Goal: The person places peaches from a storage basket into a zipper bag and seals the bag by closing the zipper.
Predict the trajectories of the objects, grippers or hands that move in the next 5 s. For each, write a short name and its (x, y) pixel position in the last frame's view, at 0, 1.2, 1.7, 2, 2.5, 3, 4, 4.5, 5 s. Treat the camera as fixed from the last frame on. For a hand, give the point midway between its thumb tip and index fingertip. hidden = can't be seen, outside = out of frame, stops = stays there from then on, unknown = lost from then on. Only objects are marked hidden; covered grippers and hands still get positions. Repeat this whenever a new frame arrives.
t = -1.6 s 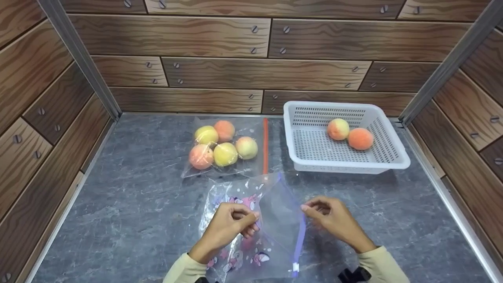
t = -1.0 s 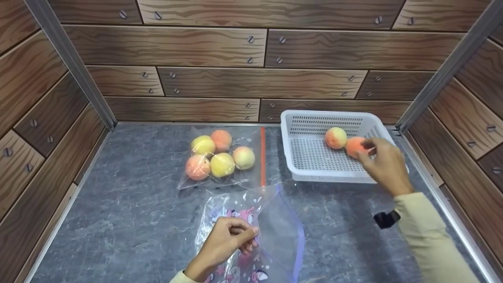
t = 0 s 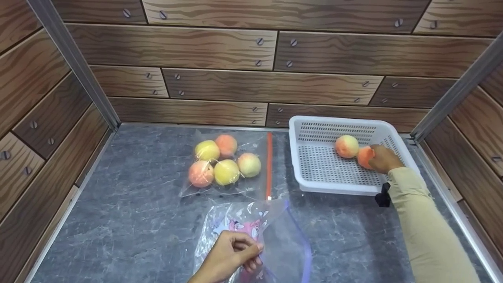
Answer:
orange and yellow peach: (368, 157) (364, 171) (363, 172) (364, 173) (373, 156) (358, 163) (297, 231) (287, 244) (285, 245)
right hand: (374, 157) (369, 171) (367, 173) (369, 172) (380, 157) (369, 169) (312, 233) (299, 247) (296, 249)

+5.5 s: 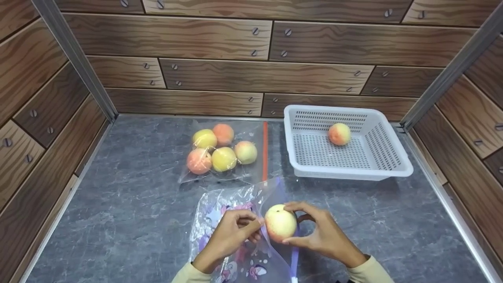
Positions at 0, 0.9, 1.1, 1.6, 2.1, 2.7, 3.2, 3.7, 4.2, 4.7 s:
orange and yellow peach: (280, 223) (266, 226) stops
right hand: (289, 227) (299, 215) (305, 209) (338, 175) (354, 141) (352, 132) (347, 140) (341, 146) (339, 139) (341, 146)

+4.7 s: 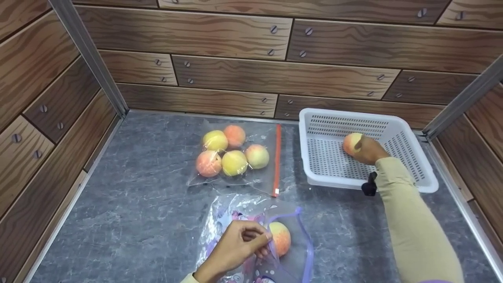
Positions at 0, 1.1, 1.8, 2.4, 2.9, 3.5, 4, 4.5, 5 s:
orange and yellow peach: (354, 145) (353, 165) (351, 168) (342, 171) (343, 165) (354, 164) (337, 202) (310, 238) (302, 251)
right hand: (359, 154) (358, 165) (364, 161) (345, 167) (346, 160) (357, 165) (347, 203) (322, 237) (314, 247)

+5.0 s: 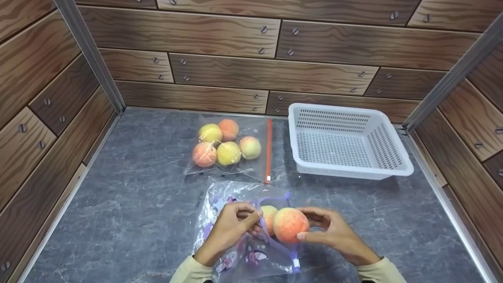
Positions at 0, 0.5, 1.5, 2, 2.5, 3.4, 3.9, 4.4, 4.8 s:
clear cartoon-print bag with purple zipper: (248, 229) (247, 228) (244, 226) (244, 225) (246, 226) (248, 230) (256, 224) (262, 225) (267, 223)
orange and yellow peach: (267, 220) (267, 220) (267, 220) (267, 220) (267, 220) hidden hidden (245, 217) (248, 218)
orange and yellow peach: (291, 225) (282, 232) (277, 245) (277, 245) (277, 239) (256, 228) (254, 238) (265, 242) (269, 241)
left hand: (270, 217) (270, 218) (273, 219) (273, 218) (271, 214) (257, 197) (245, 201) (240, 176) (254, 172)
right hand: (302, 223) (299, 225) (302, 256) (291, 260) (297, 253) (296, 223) (299, 208) (308, 215) (318, 219)

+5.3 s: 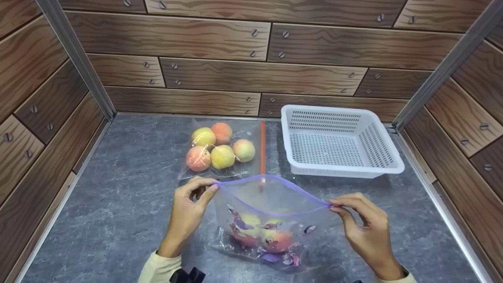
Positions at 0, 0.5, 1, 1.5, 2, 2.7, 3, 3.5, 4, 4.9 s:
clear cartoon-print bag with purple zipper: (266, 225) (263, 230) (260, 233) stops
orange and yellow peach: (246, 230) (241, 236) stops
left hand: (227, 188) (215, 202) (210, 207) (222, 202) (333, 215) (330, 215) (327, 216) (321, 214) (313, 213) (302, 209)

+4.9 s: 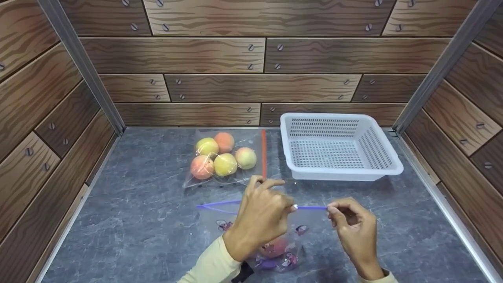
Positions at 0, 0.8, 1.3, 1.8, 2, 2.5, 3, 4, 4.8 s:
clear cartoon-print bag with purple zipper: (259, 234) (261, 234) (261, 234) (260, 235) (260, 235) (260, 234) (259, 233) (251, 232) (200, 219)
left hand: (300, 209) (276, 205) (250, 207) (236, 207) (231, 207) (218, 207) (213, 205) (205, 196) (198, 206)
right hand: (333, 208) (334, 208) (334, 207) (334, 207) (334, 206) (334, 206) (338, 205) (263, 202) (206, 188)

